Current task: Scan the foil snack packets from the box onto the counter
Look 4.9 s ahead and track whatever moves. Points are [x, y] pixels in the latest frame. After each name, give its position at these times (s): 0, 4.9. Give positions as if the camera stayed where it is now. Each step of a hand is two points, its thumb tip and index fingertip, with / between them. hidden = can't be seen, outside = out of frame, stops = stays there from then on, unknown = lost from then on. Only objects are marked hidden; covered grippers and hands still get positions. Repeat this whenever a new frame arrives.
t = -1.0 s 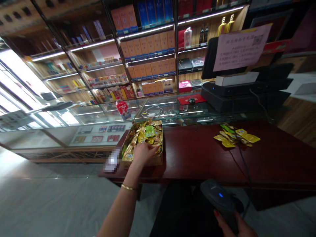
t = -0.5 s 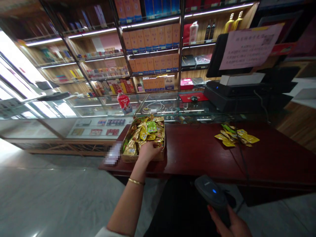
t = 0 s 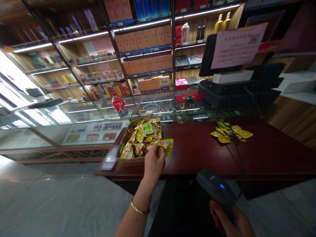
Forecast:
left hand: [161, 149]/[162, 147] [156, 138]/[149, 129]

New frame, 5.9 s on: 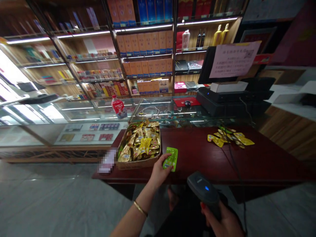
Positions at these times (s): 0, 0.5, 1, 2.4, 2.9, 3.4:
green foil snack packet: [171, 159] [174, 153] [174, 155] [214, 144] stops
yellow foil snack packet: [145, 145] [145, 145] [145, 145] [145, 145] [145, 144] [171, 155]
left hand: [170, 167]/[170, 154] [175, 165]/[171, 149] [174, 164]/[176, 158] [187, 148]/[191, 142] [147, 147]/[142, 144] [173, 152]/[171, 150]

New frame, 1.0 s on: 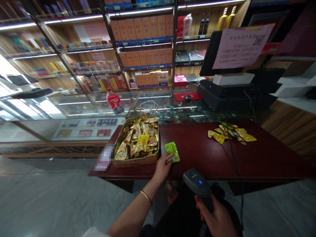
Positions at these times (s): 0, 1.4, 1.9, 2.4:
green foil snack packet: [172, 152] [214, 142] stops
yellow foil snack packet: [142, 142] [142, 142] [142, 141] [169, 153]
left hand: [171, 161]/[174, 155] [186, 145]/[190, 139] [143, 144]/[138, 141] [171, 150]/[169, 147]

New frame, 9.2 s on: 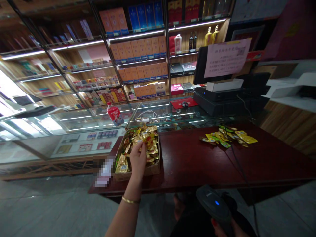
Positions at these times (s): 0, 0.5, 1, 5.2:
yellow foil snack packet: [144, 139] [180, 167] [180, 166] hidden
left hand: [145, 144]/[147, 142] [176, 170]/[180, 171] [177, 167]/[179, 165] [182, 167]/[184, 160]

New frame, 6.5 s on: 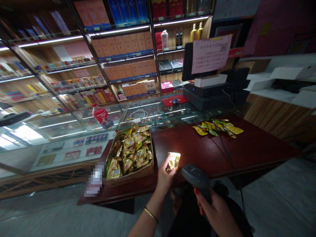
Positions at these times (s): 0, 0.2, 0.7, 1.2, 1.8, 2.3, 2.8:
black handheld barcode scanner: [196, 178] [193, 176] [189, 175] [195, 177] [190, 175] [186, 179] [185, 175]
right hand: [196, 191]/[197, 200] [193, 188]/[192, 191] [189, 187]/[189, 188] [195, 188]/[194, 191] [191, 188]/[190, 189] [187, 189]/[186, 191] [185, 185]/[184, 185]

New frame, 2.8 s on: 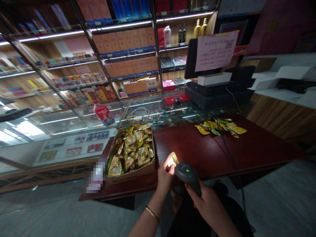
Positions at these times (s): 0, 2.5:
left hand: [173, 165]/[171, 155] [180, 173]/[180, 161]

